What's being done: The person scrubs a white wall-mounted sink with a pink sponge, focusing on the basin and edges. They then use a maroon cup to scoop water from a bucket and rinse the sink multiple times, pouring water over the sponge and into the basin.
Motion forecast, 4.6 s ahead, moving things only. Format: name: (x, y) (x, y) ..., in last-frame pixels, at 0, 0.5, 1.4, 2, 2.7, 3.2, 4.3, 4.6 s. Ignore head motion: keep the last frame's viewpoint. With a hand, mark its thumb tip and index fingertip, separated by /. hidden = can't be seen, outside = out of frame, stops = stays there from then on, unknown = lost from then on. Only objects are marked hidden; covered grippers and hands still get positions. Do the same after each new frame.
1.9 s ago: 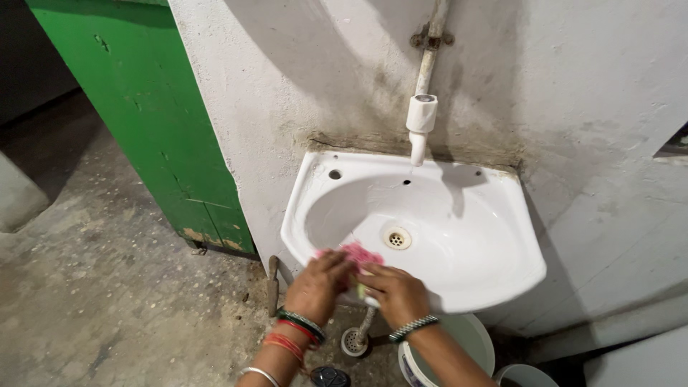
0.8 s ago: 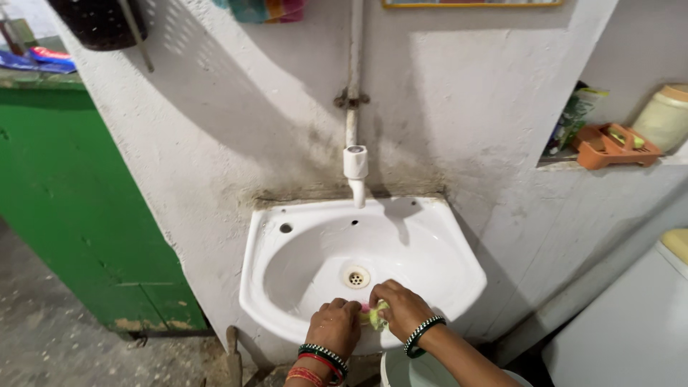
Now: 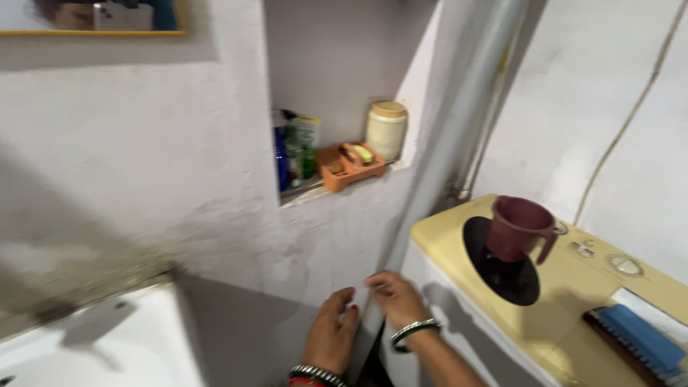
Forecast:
maroon plastic cup with handle: (518, 228) (515, 217) (458, 237) outside outside outside outside (312, 386)
left hand: (351, 309)/(348, 289) (473, 252)/(471, 247) (407, 297)/(401, 290) outside outside outside unknown
right hand: (377, 294)/(369, 284) (535, 216)/(563, 220) (455, 268)/(475, 262) outside outside outside outside (335, 381)/(338, 371)

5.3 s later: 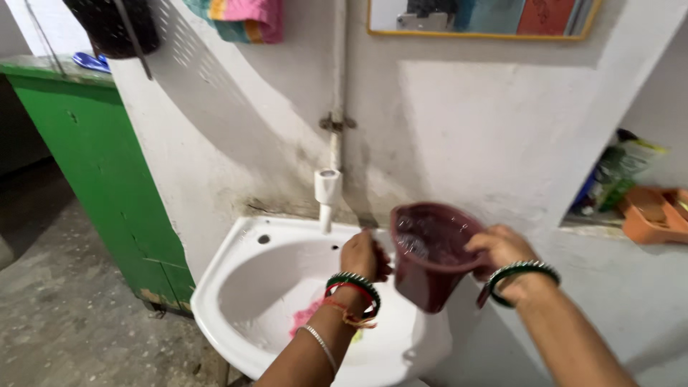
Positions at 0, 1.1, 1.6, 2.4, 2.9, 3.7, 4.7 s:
pink and yellow-green mesh scrubbing sponge: (312, 319) (312, 319) (312, 319) (312, 319) (312, 319) (349, 298) (338, 278)
maroon plastic cup with handle: (432, 254) (384, 259) (383, 265) (307, 268) (309, 266) (391, 250) (389, 220)
left hand: (365, 227)/(380, 245) (340, 305)/(340, 305) (350, 310)/(346, 312) (294, 243)/(283, 249) (278, 246)/(281, 255) (350, 294)/(345, 291) (360, 274)/(348, 271)
right hand: (468, 239)/(474, 232) (404, 237)/(412, 231) (395, 241)/(403, 235) (340, 266)/(329, 271) (334, 260)/(332, 267) (409, 225)/(419, 237) (393, 189)/(407, 200)

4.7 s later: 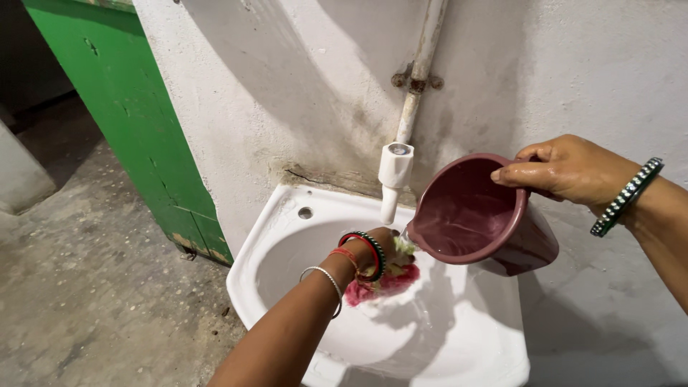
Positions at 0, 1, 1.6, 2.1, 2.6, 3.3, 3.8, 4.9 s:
pink and yellow-green mesh scrubbing sponge: (391, 272) (388, 285) (402, 280) (417, 279) (412, 270) (434, 239) (430, 248) (394, 219)
maroon plastic cup with handle: (478, 215) (471, 209) (466, 193) (482, 180) (483, 202) (493, 228) (500, 228) (501, 227)
left hand: (414, 267)/(397, 259) (404, 270)/(387, 261) (389, 275)/(389, 260) (414, 263)/(423, 250) (410, 249)/(432, 245) (424, 221)/(431, 218) (416, 233)/(424, 230) (420, 209)/(401, 213)
right hand: (495, 175)/(507, 192) (458, 186)/(498, 191) (468, 192)/(512, 194) (476, 197)/(517, 185) (523, 188)/(515, 204) (534, 225)/(545, 237) (521, 224)/(545, 214) (395, 238)/(404, 213)

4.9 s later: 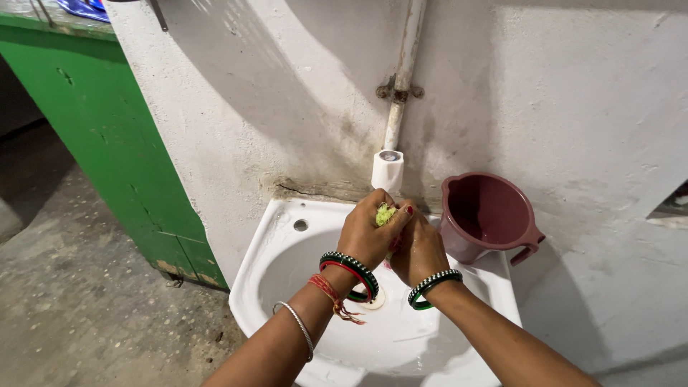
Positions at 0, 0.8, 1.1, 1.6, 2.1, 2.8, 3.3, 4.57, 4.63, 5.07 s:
pink and yellow-green mesh scrubbing sponge: (387, 221) (464, 198) (529, 216) outside outside outside outside hidden hidden hidden
maroon plastic cup with handle: (486, 218) (464, 209) (457, 206) (637, 245) outside (669, 375) outside outside outside outside
left hand: (410, 210)/(391, 214) (440, 175)/(425, 142) (461, 254)/(454, 225) (592, 288)/(593, 283) outside outside outside outside outside outside
right hand: (388, 239)/(394, 214) (445, 215)/(474, 175) (511, 224)/(534, 192) (687, 274)/outside outside outside outside outside outside outside

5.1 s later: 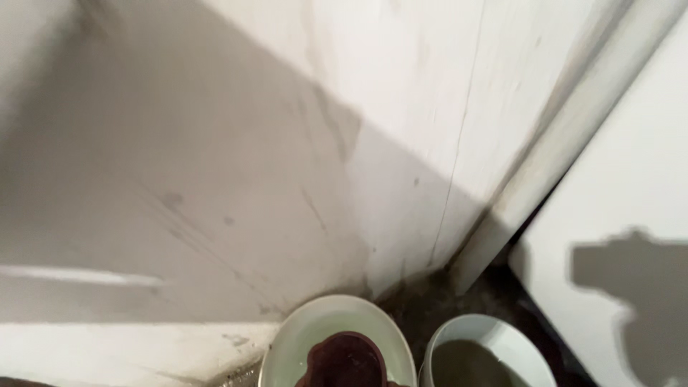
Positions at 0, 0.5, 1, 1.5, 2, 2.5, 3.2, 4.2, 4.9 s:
maroon plastic cup with handle: (344, 362) (410, 322) hidden hidden hidden hidden hidden hidden hidden
left hand: (350, 385)/(339, 367) (397, 361)/(366, 332) unknown
right hand: (385, 367)/(395, 370) (517, 273)/(531, 296) unknown

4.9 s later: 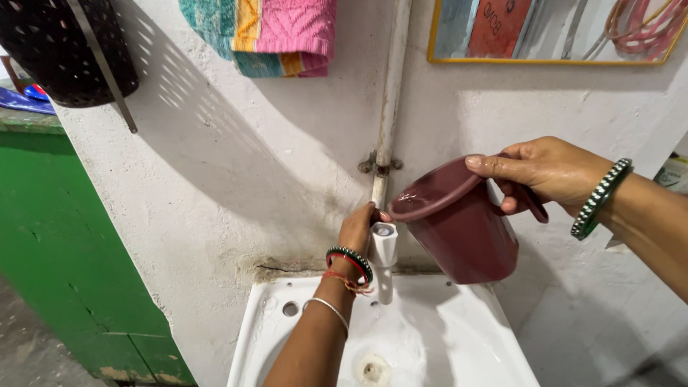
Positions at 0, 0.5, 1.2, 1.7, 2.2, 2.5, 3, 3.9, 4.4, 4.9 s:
maroon plastic cup with handle: (457, 220) (445, 234) (465, 266) (515, 271) (540, 268) (550, 273) (570, 329) outside outside (348, 369)
left hand: (370, 204)/(384, 217) (355, 241)/(361, 243) (404, 279)/(410, 280) (429, 284)/(434, 285) (464, 287)/(462, 288) (467, 297)/(463, 299) (490, 341)/(484, 339) outside outside (297, 359)/(299, 357)
right hand: (468, 158)/(499, 190) (460, 178)/(477, 207) (459, 226)/(480, 244) (519, 238)/(524, 248) (537, 237)/(537, 238) (546, 243)/(544, 242) (567, 296)/(569, 290) outside outside (338, 319)/(354, 310)

